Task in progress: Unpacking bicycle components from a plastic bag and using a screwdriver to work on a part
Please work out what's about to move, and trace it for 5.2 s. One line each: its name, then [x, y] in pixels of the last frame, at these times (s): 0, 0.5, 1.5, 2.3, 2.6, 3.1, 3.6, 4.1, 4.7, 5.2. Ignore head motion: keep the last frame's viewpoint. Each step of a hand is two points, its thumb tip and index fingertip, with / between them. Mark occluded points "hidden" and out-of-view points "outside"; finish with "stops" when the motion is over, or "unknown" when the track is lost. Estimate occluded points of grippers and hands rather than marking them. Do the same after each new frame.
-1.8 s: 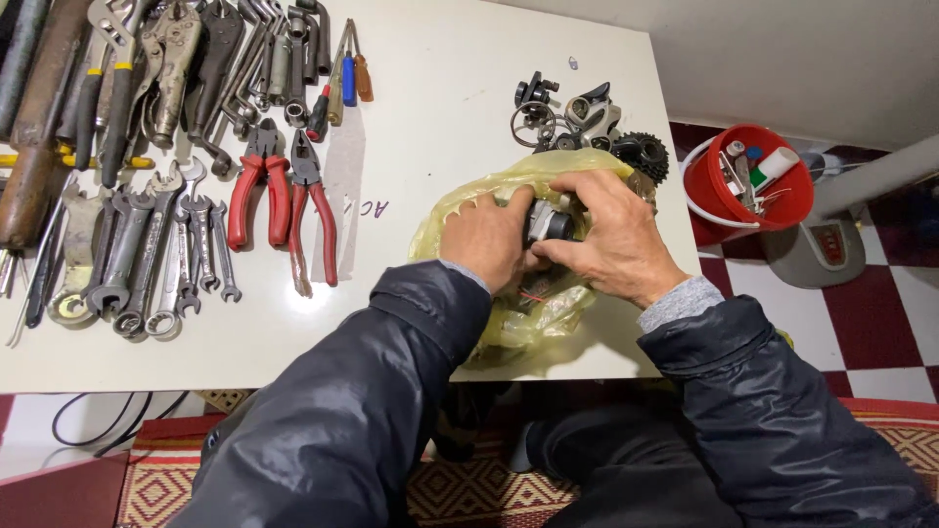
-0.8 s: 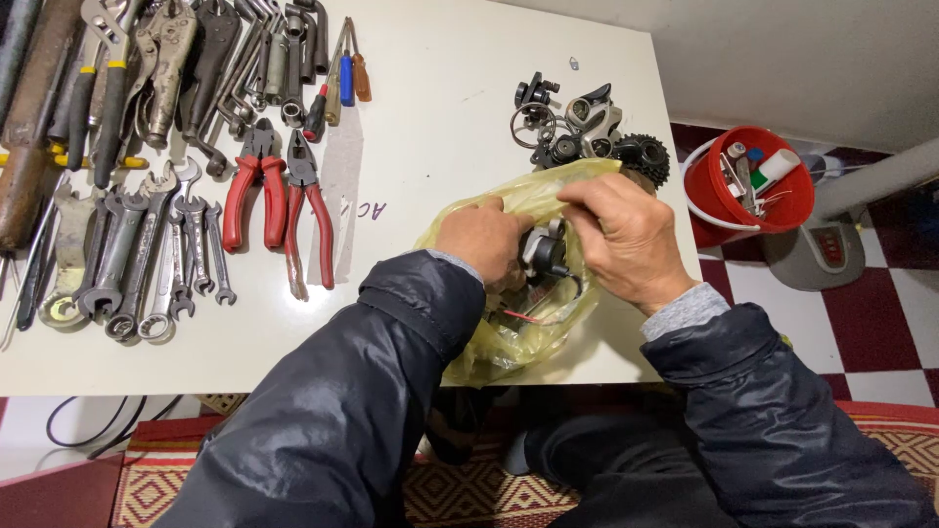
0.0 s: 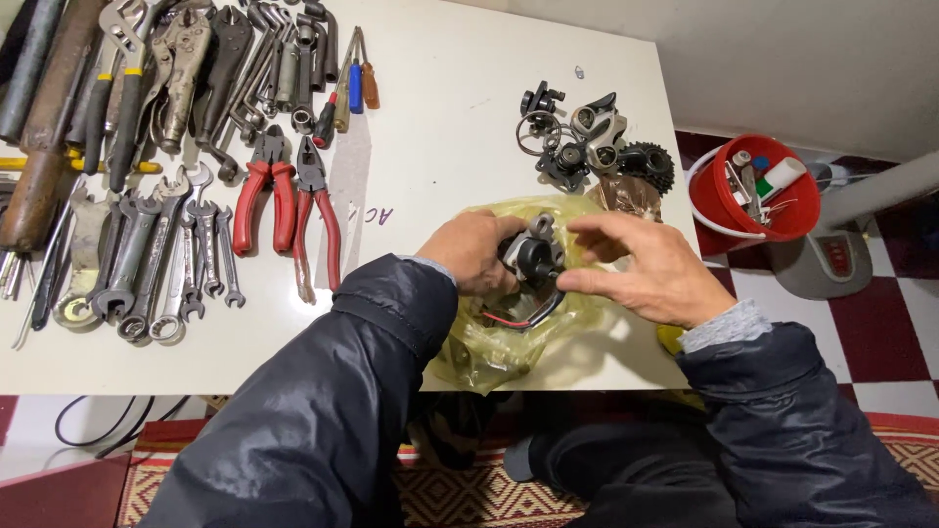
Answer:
yellow plastic bag: [514, 315] [511, 326] [528, 289] [510, 292] [501, 289] [527, 287] [516, 292] [502, 302] [506, 304] [511, 313]
black and silver ignition lock with wires: [534, 258] [535, 246] [567, 127] [521, 153] stops
silver metal clamp bracket: hidden hidden hidden hidden hidden hidden [508, 353] [484, 358] [494, 353] [516, 356]
left hand: [517, 282]/[528, 225] [536, 283]/[538, 223] [495, 283]/[505, 254] [476, 311]/[470, 305] [490, 321]/[487, 317] [499, 321]/[488, 316] [475, 366]/[468, 369] [431, 369]/[430, 376] [434, 379]/[436, 385] [432, 335]/[404, 256]
right hand: [562, 285]/[569, 226] [539, 273]/[550, 212] [552, 109]/[596, 87] [469, 140]/[513, 123] [501, 281]/[494, 267] [556, 312]/[534, 273] [544, 315]/[546, 279] [491, 377]/[493, 354] [523, 348]/[524, 338] [546, 302]/[597, 246]

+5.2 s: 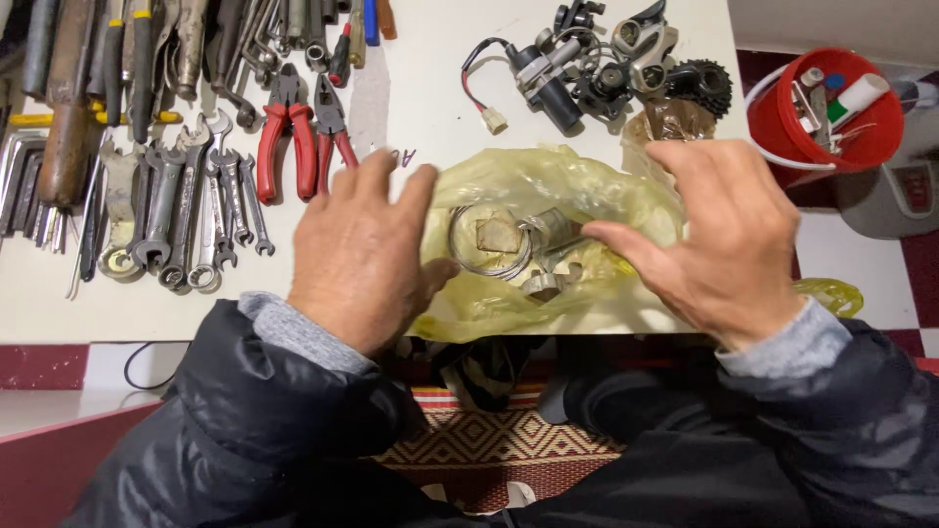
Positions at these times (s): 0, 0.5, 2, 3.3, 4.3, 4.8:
yellow plastic bag: [543, 242] [534, 268] outside [771, 223] [766, 230] [800, 205]
left hand: [460, 269]/[428, 185] [452, 297]/[394, 275] [674, 184]/[656, 188] [530, 230]/[526, 222] [809, 210]/[800, 213] [833, 267]/[812, 256]
right hand: [582, 228]/[642, 163] [629, 219]/[603, 171] outside [798, 215]/[805, 228] [792, 267]/[801, 253] [865, 194]/[894, 183]

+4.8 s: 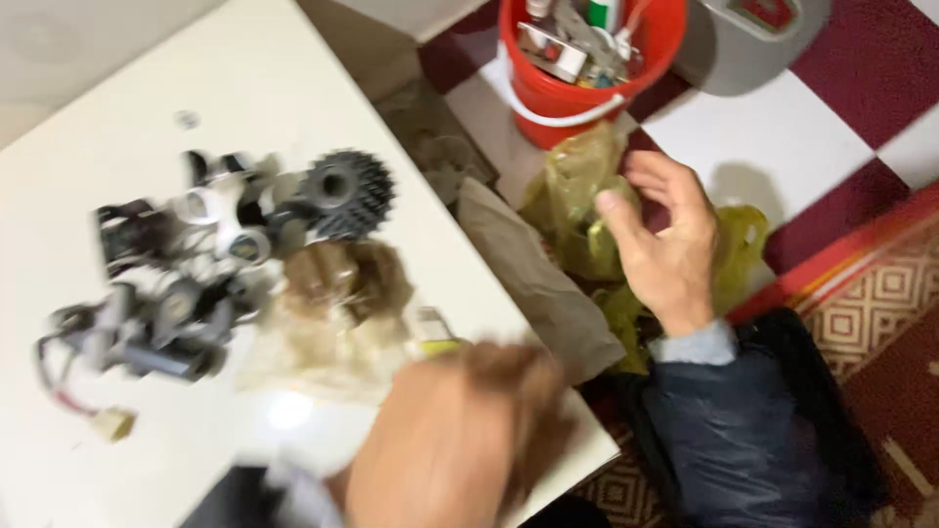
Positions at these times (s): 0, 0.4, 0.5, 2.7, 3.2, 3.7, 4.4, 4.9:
yellow plastic bag: [584, 202] [568, 266] stops
small brownish plastic bag of parts: [335, 311] [335, 311] [328, 321] [601, 202] [593, 215] [571, 238] stops
right hand: [609, 195]/[636, 156] [278, 378]/[300, 263] [265, 388]/[290, 271] [624, 202]/[648, 202] [570, 258]/[598, 220] [603, 193]/[619, 179] outside outside

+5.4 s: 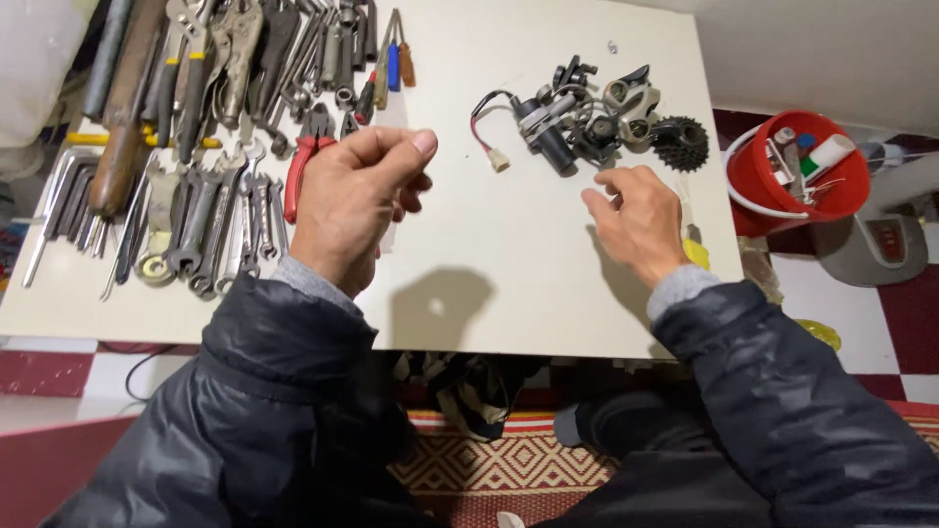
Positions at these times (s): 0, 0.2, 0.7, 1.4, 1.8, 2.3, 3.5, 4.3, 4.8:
black and silver ignition lock with wires: [543, 129] [543, 129] [542, 125] [510, 160] stops
black freewheel sprocket: [679, 144] [679, 144] [679, 144] [679, 144] [679, 144] [678, 140] [706, 187] [684, 191] [684, 191]
yellow utility knife: [695, 252] [695, 252] [695, 252] [695, 252] [695, 252] [695, 252] [695, 252] [566, 267] [310, 265]
left hand: [430, 139]/[429, 148] [448, 137]/[435, 136] [462, 147]/[453, 152] [477, 174]/[466, 178] [481, 178]/[467, 184] [484, 180]/[470, 186] [501, 193]/[484, 198] [625, 422]/[622, 416] unknown
right hand: [590, 190]/[595, 184] [584, 176]/[598, 164] [548, 166]/[571, 160] [513, 200]/[539, 188] [580, 136]/[606, 120] [674, 153]/[724, 112] [689, 195]/[734, 155] [548, 263]/[566, 268] [280, 265]/[316, 249]

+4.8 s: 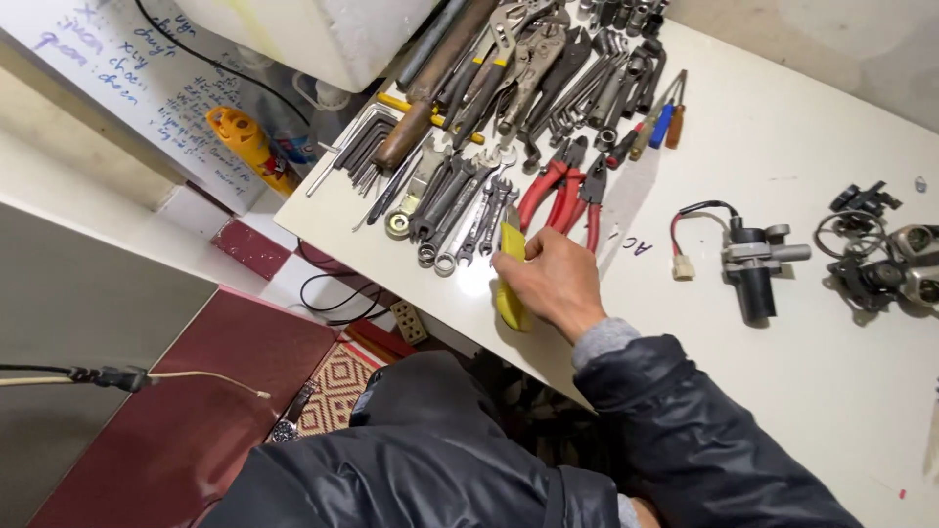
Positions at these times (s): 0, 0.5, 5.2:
yellow utility knife: [511, 273] [494, 249] [480, 262]
black brake caliper with round cap: [869, 283] [869, 283] [900, 281]
right hand: [495, 264]/[526, 262] [479, 234]/[511, 231] [883, 295]/[902, 261]

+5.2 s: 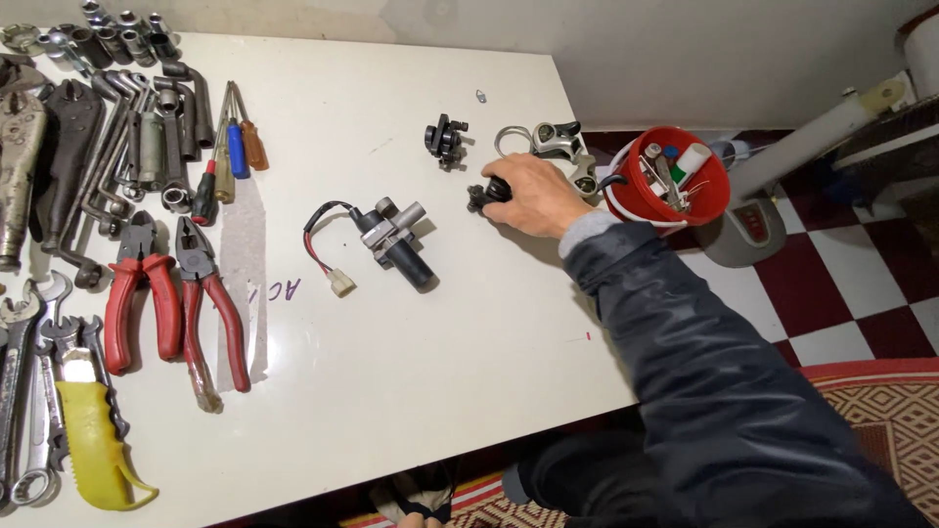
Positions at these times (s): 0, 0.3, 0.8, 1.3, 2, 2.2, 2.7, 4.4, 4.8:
black brake caliper with round cap: [491, 194] [542, 241] stops
black brake caliper with bolts: [446, 141] [446, 141] [446, 141] [442, 148] [496, 231] hidden hidden [513, 223] [513, 223]
right hand: [489, 212]/[486, 176] [540, 258]/[538, 222] [476, 186]/[486, 134] [445, 171]/[439, 134] [468, 253]/[467, 192] [357, 286]/[350, 262] outside [481, 414]/[464, 380] [427, 460]/[411, 407]

